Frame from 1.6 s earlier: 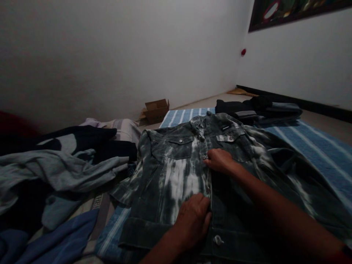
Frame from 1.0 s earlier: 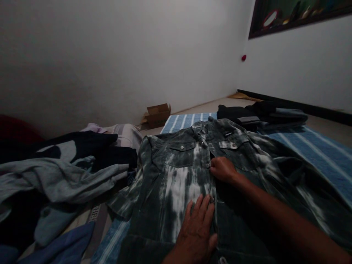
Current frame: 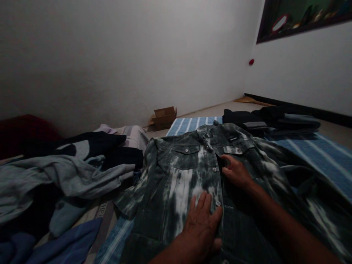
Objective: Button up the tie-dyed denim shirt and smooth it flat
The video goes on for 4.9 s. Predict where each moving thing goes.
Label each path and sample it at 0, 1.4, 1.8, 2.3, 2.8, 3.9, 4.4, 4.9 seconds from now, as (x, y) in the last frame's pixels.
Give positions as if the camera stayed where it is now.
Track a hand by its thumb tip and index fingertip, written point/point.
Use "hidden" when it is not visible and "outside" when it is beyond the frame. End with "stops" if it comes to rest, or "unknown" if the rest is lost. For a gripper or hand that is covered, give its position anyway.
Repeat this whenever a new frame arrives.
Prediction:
left hand: (222, 248)/(222, 210) (212, 223)/(219, 211) (213, 177)/(213, 180) (215, 174)/(215, 173) (213, 171)/(214, 170) unknown
right hand: (225, 169)/(220, 159) (215, 178)/(219, 168) (219, 175)/(217, 169) (221, 173)/(217, 169) (220, 172)/(214, 167) (221, 172)/(216, 172) stops

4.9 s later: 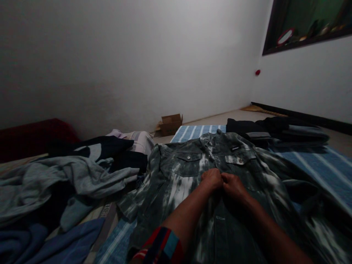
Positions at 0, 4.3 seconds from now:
left hand: (221, 183)/(218, 179) (215, 177)/(213, 175)

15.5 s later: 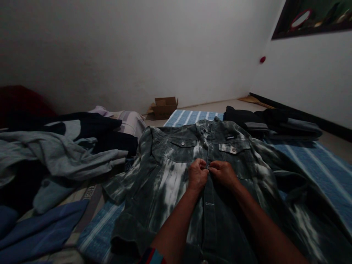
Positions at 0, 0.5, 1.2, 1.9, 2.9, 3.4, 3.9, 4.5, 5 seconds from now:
left hand: (206, 172)/(206, 166) (206, 171)/(207, 168) (206, 171)/(208, 167) (205, 170)/(207, 167) (203, 169)/(205, 168) (203, 168)/(206, 170) (202, 168)/(205, 170) (201, 168)/(204, 169) (201, 165)/(203, 165)

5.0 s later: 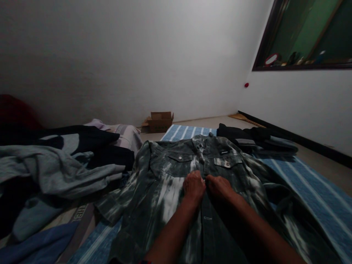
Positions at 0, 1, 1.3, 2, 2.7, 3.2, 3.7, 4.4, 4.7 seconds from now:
green and white tie-dyed denim shirt: (205, 197) (209, 195) (209, 195) (204, 192) (200, 184) (202, 186) stops
right hand: (210, 183)/(208, 183) (232, 161)/(230, 164) (232, 161)/(231, 164) (220, 163)/(221, 167) (201, 148)/(201, 149) (199, 147)/(200, 148) (206, 137)/(207, 138) (199, 147)/(197, 145) (200, 147)/(198, 144)

